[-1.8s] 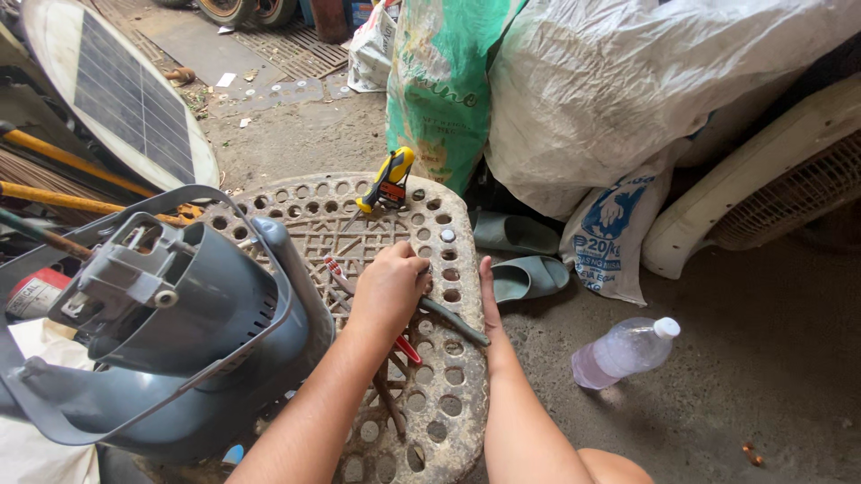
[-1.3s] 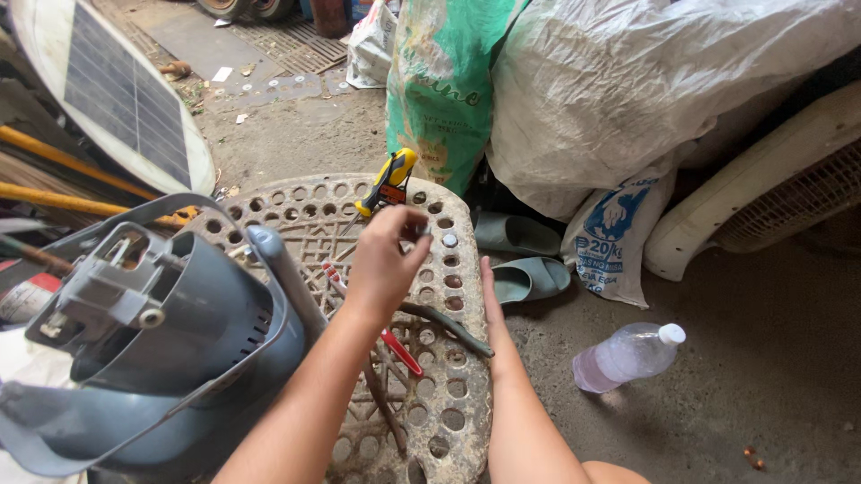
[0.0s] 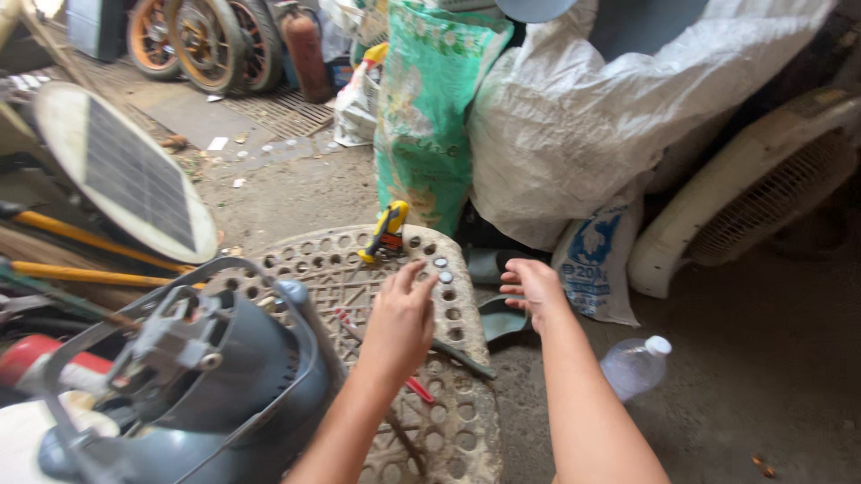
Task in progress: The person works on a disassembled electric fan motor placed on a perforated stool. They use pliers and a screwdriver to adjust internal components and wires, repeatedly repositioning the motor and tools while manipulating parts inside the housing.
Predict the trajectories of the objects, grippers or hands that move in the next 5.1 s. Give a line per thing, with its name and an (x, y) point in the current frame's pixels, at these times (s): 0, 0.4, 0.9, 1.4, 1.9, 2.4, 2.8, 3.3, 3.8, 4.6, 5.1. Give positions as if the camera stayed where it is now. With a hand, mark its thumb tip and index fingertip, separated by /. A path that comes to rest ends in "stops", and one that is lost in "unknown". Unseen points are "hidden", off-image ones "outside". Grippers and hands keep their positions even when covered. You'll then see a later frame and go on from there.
grey fan motor housing: (209, 383) (209, 383) (242, 408) (248, 398) (254, 395) (256, 390) (268, 386) (267, 381) (259, 361) (263, 355) (263, 349)
silver hex bolt: hidden hidden hidden hidden hidden hidden hidden hidden (483, 216) (481, 270) (493, 268)
left hand: (429, 307)/(436, 275) (106, 471)/(116, 433) (172, 469)/(72, 376) (166, 468)/(69, 374) (164, 467)/(63, 375) (156, 476)/(56, 381) (161, 468)/(58, 376) (172, 462)/(69, 371) (154, 456)/(46, 377) (149, 459)/(47, 373) (146, 457)/(36, 378)
right hand: (512, 260)/(510, 262) (266, 309)/(257, 296) (140, 432)/(142, 420) (131, 437)/(104, 417) (129, 439)/(105, 420) (124, 444)/(114, 429) (130, 438)/(116, 429) (127, 418)/(116, 402) (457, 242)/(455, 220) (463, 293)/(458, 276) (475, 287)/(466, 271)

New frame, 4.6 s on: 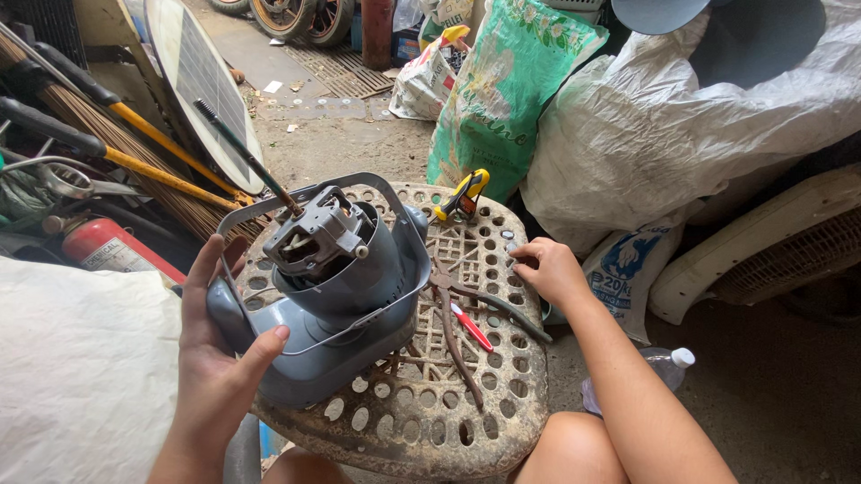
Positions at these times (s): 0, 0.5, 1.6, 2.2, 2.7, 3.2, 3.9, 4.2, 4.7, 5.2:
grey fan motor housing: (330, 285) (326, 280) (265, 324) (265, 324) (265, 324) (265, 324) (265, 324) (265, 324) (265, 324) (357, 300)
silver hex bolt: (515, 261) (526, 261) (529, 346) (529, 346) hidden hidden hidden hidden hidden hidden
left hand: (286, 328)/(218, 238) (281, 327)/(210, 240) (543, 313)/(530, 270) (547, 309)/(540, 254) (540, 316)/(534, 261) (547, 311)/(538, 260) (515, 315)/(530, 280) (483, 374)/(504, 341) (365, 325)/(360, 308) (264, 271)/(264, 214)
right hand: (516, 270)/(513, 254) (526, 267)/(520, 251) (544, 383)/(538, 360) (520, 366)/(526, 346) (523, 368)/(527, 346) (531, 364)/(537, 364) (490, 238)/(496, 233) (473, 227)/(480, 224) (459, 225)/(446, 203) (441, 259)/(431, 231)

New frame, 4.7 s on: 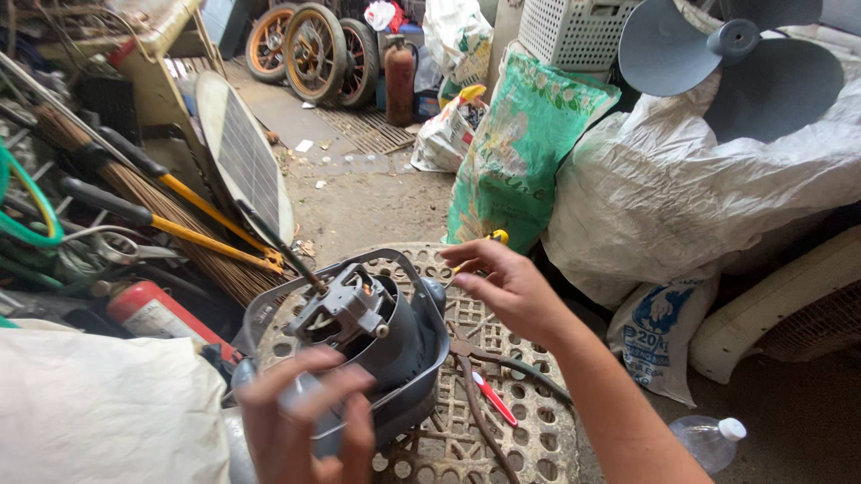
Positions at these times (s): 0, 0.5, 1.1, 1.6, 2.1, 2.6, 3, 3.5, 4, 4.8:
grey fan motor housing: (357, 352) (358, 375) (352, 390) (370, 362) (364, 366) (366, 377) (362, 378) (348, 386) (333, 410) (333, 410)
rusty long-handled pliers: (474, 359) (474, 359) (474, 359) (474, 359) (474, 359) (474, 359) (485, 364) (530, 319) (490, 324) (509, 261)
left hand: (359, 392)/(353, 376) (270, 331)/(273, 276) (249, 334)/(240, 280) (266, 313)/(301, 312) (254, 305)/(290, 306) (341, 301)/(324, 273) (370, 321)/(338, 277) (371, 320)/(338, 276) (372, 314)/(330, 256) (498, 312)/(484, 292)
right hand: (461, 283)/(449, 260) (441, 318)/(433, 288) (467, 435)/(488, 374) (420, 364)/(441, 294) (441, 356)/(448, 282) (519, 383)/(525, 359) (521, 371)/(516, 354) (563, 337)/(568, 336) (543, 370)/(556, 246) (466, 192)/(509, 188)

